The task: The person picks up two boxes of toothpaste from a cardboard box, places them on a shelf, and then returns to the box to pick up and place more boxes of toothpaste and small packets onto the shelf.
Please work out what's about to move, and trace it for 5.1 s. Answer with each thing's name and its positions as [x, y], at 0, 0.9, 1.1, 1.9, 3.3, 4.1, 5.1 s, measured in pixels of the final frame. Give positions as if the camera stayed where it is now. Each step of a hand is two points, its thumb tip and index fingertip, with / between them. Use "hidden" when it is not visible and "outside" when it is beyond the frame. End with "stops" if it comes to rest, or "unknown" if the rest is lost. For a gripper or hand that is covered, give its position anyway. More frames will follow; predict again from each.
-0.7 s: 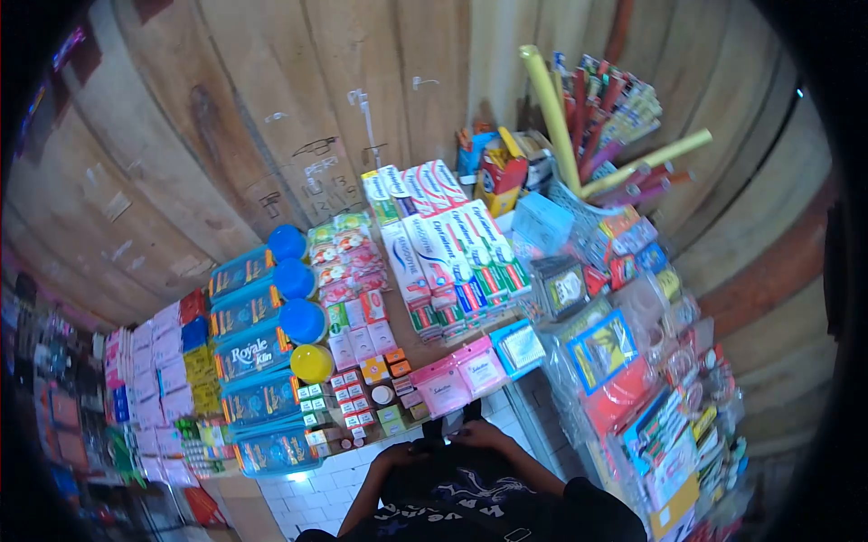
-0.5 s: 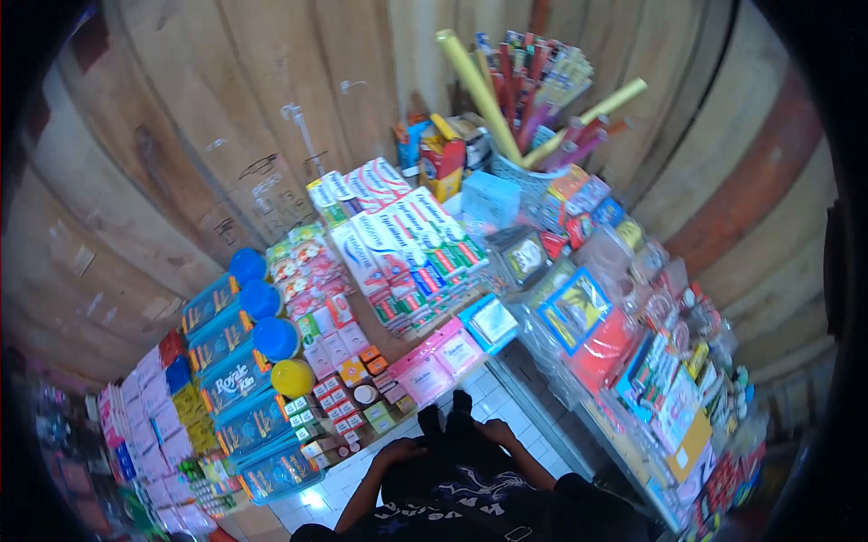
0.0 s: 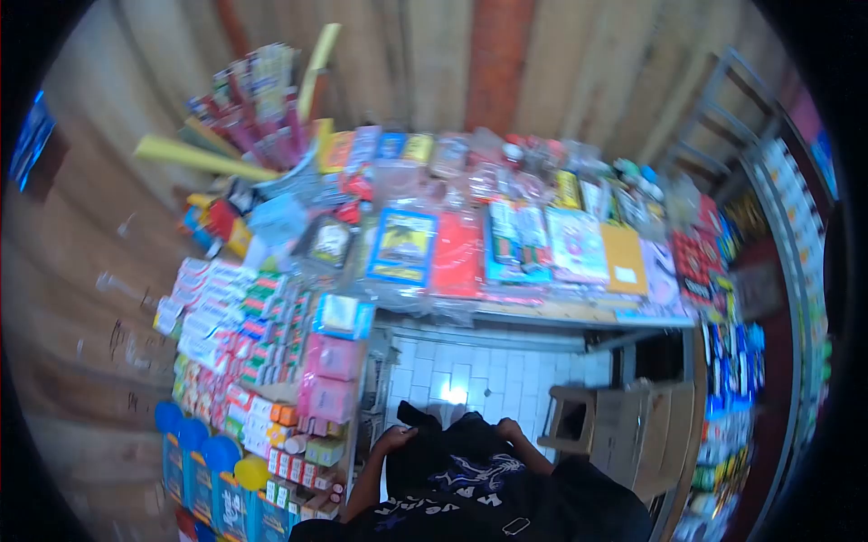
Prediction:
white and pink Sensodyne toothpaste box: hidden [634, 398] [634, 398] [634, 398] [628, 402] [675, 419] [670, 427]
left hand: [418, 431]/[409, 441] [471, 406]/[462, 407] [490, 390]/[485, 386] [620, 381]/[612, 380] [642, 370]/[632, 370] [675, 410]/[669, 410] [676, 427]/[673, 427]
right hand: [489, 425]/[497, 430] [528, 471]/[523, 479] [534, 460]/[529, 467] [670, 409]/[666, 412] [629, 395]/[624, 411] [684, 420]/[677, 422] [623, 465]/[621, 470]

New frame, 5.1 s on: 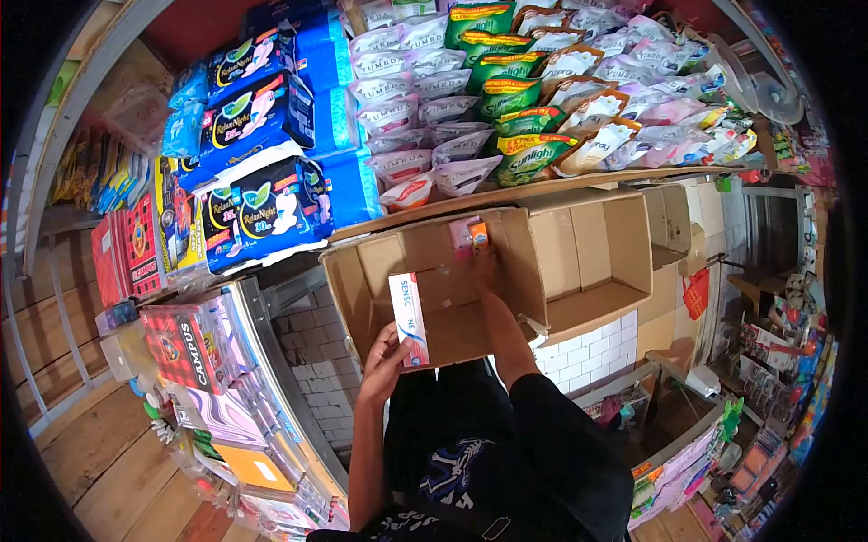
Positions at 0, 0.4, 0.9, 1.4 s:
white and pink Sensodyne toothpaste box: [410, 320] [410, 320] [392, 323] [360, 347]
orange toothpaste box: [480, 244] [475, 247] [462, 264] [404, 342]
left hand: [408, 341]/[409, 323] [408, 341]/[408, 324] [390, 349]/[393, 331] [355, 375]/[355, 352]
right hand: [478, 253]/[485, 252] [466, 262]/[481, 258] [452, 273]/[465, 266] [397, 359]/[402, 336]

